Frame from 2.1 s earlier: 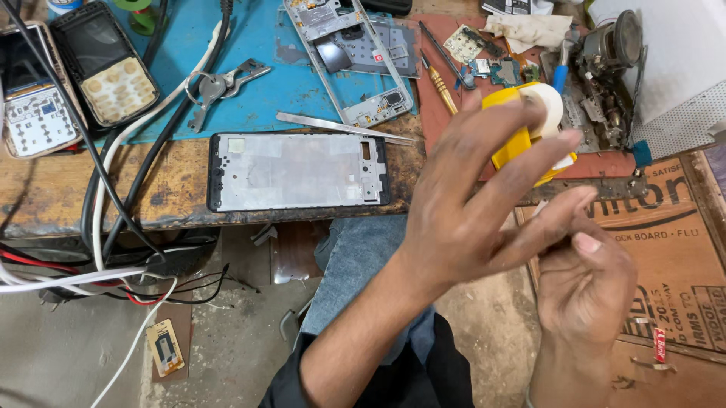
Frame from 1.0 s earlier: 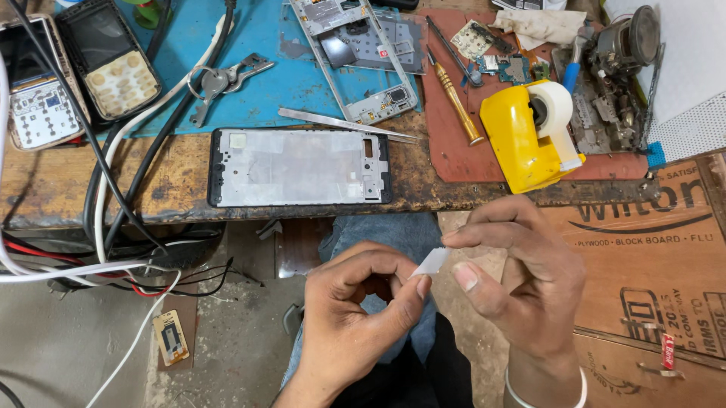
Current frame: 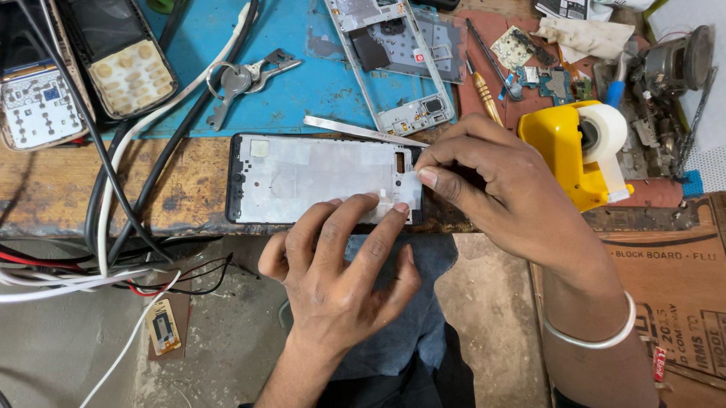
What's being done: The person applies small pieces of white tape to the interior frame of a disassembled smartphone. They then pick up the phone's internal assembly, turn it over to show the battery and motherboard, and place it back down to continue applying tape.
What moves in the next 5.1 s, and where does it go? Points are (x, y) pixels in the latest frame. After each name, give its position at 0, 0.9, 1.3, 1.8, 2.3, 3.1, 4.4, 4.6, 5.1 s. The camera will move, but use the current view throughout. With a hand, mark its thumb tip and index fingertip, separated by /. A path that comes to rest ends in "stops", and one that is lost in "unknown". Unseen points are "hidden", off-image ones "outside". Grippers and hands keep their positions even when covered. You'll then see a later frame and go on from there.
white tape piece: (411, 184) (409, 187) (416, 204) (413, 197) (412, 195) (427, 219) (448, 346) (450, 348) (556, 302)
left hand: (407, 248)/(400, 209) (412, 248)/(401, 204) (414, 247)/(383, 200) (413, 248)/(400, 210) (411, 250)/(405, 213) (397, 258)/(376, 224) (427, 368)/(420, 361) (437, 358)/(433, 354) (513, 339)/(507, 291)
right hand: (424, 181)/(422, 165) (428, 182)/(425, 167) (436, 198)/(430, 190) (428, 187)/(425, 176) (425, 189)/(424, 175) (456, 219)/(454, 206) (440, 358)/(462, 372) (450, 359)/(468, 371) (595, 324)/(586, 310)

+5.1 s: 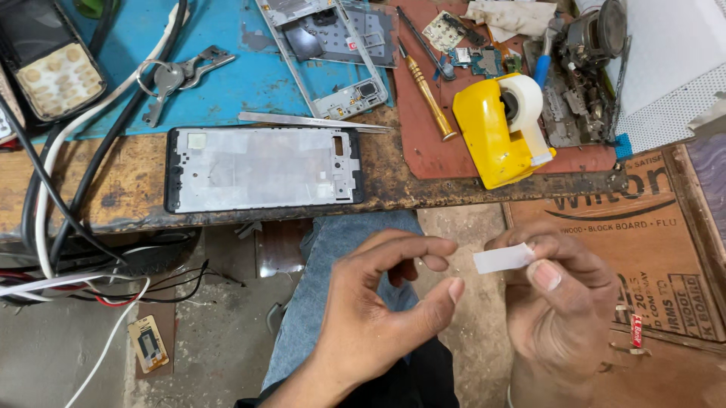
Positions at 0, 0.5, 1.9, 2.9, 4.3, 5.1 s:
white tape piece: (503, 258) (453, 281) (432, 307) (424, 313) (410, 289) (381, 258)
thin white tape strip: hidden hidden hidden hidden (461, 238) (469, 217)
left hand: (455, 292)/(448, 249) (440, 295)/(431, 281) (420, 322)/(414, 298) (416, 322)/(414, 315) (364, 289)/(394, 279) (313, 311)/(364, 262)
right hand: (538, 274)/(528, 262) (495, 303)/(509, 238) (442, 315)/(444, 302) (421, 316)/(439, 309) (430, 303)/(478, 235) (445, 285)/(483, 219)

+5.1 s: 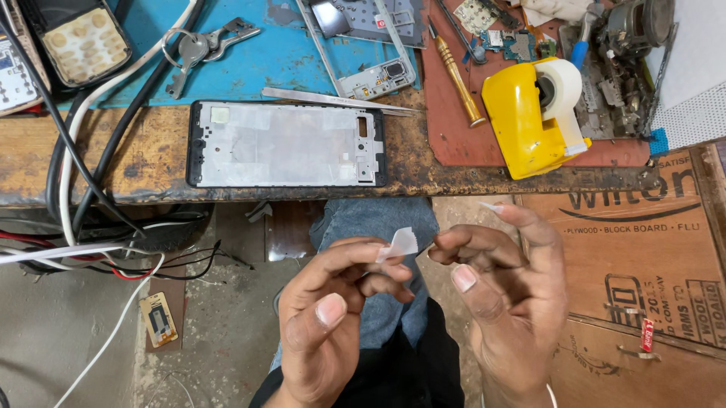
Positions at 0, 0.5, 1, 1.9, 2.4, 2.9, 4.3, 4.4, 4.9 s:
white tape piece: (399, 244) (421, 282) (415, 292) (403, 313) (413, 309) hidden (384, 174) (381, 172) (374, 159)
thin white tape strip: (491, 207) (480, 215) (465, 253) (503, 248) (523, 257) (508, 332) (436, 62) (425, 56) (417, 53)
left hand: (329, 293)/(380, 248) (356, 320)/(391, 276) (405, 326)/(410, 296) (405, 327)/(398, 295) (408, 315)/(401, 295) (401, 327)/(392, 317) (355, 259)/(332, 258) (360, 246)/(335, 245) (371, 245)/(345, 241)
right hand: (462, 275)/(505, 210) (440, 288)/(495, 215) (420, 316)/(490, 252) (425, 317)/(529, 246) (422, 308)/(538, 249) (405, 320)/(474, 309) (450, 173)/(444, 68) (444, 162)/(433, 62) (438, 153)/(429, 63)

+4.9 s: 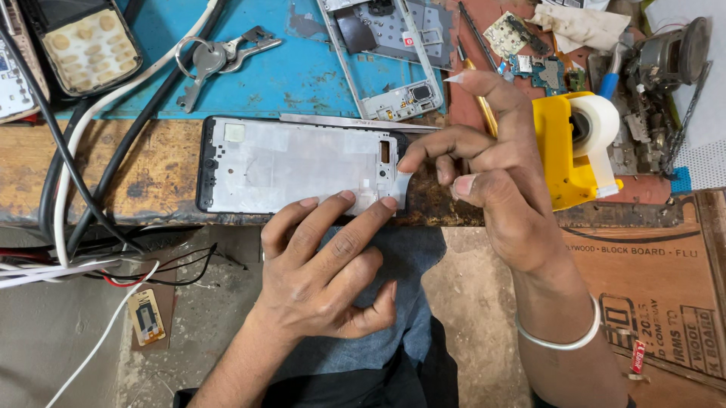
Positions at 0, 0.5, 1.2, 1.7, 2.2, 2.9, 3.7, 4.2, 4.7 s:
thin white tape strip: (455, 77) (458, 77) (460, 83) (459, 83) (457, 79) (420, 213) (386, 331) (399, 340) (396, 345)
left hand: (388, 276)/(361, 269) (396, 280)/(367, 264) (395, 281)/(367, 267) (397, 288)/(368, 271) (402, 292)/(374, 268) (422, 278)/(389, 238) (320, 345)/(352, 297) (406, 359)/(406, 341) (384, 345)/(379, 335)
right hand: (468, 186)/(466, 88) (421, 185)/(468, 82) (412, 180)/(468, 86) (410, 178)/(468, 86) (400, 178)/(466, 83) (480, 182)/(470, 160) (388, 340)/(397, 317) (475, 353)/(408, 335) (432, 368)/(431, 292)

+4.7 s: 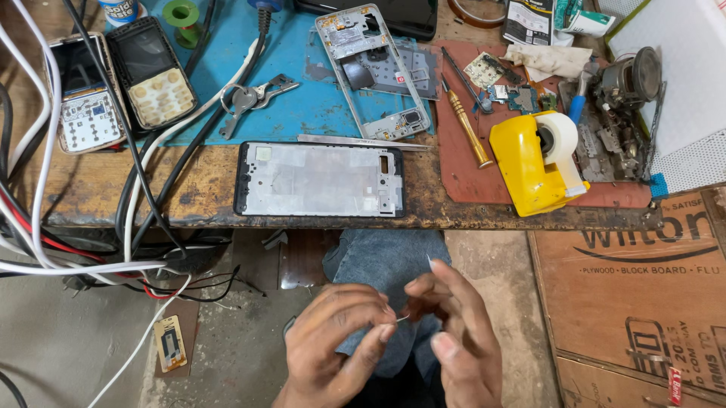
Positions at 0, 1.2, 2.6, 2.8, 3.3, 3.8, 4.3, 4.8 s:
thin white tape strip: (400, 320) (408, 344) (411, 327) (398, 324) (400, 322) (403, 319) (359, 294) (327, 274)
left hand: (390, 321)/(385, 311) (409, 348)/(402, 322) (370, 324)/(381, 312) (384, 342)/(388, 321) (389, 335)/(389, 327) (381, 315)/(366, 284) (377, 318)/(383, 311) (317, 281)/(315, 259)
right hand: (434, 342)/(431, 278) (420, 360)/(418, 342) (423, 333)/(421, 322) (414, 333)/(410, 321) (396, 333)/(400, 315) (410, 320)/(409, 306) (407, 331)/(417, 290) (440, 316)/(449, 285)

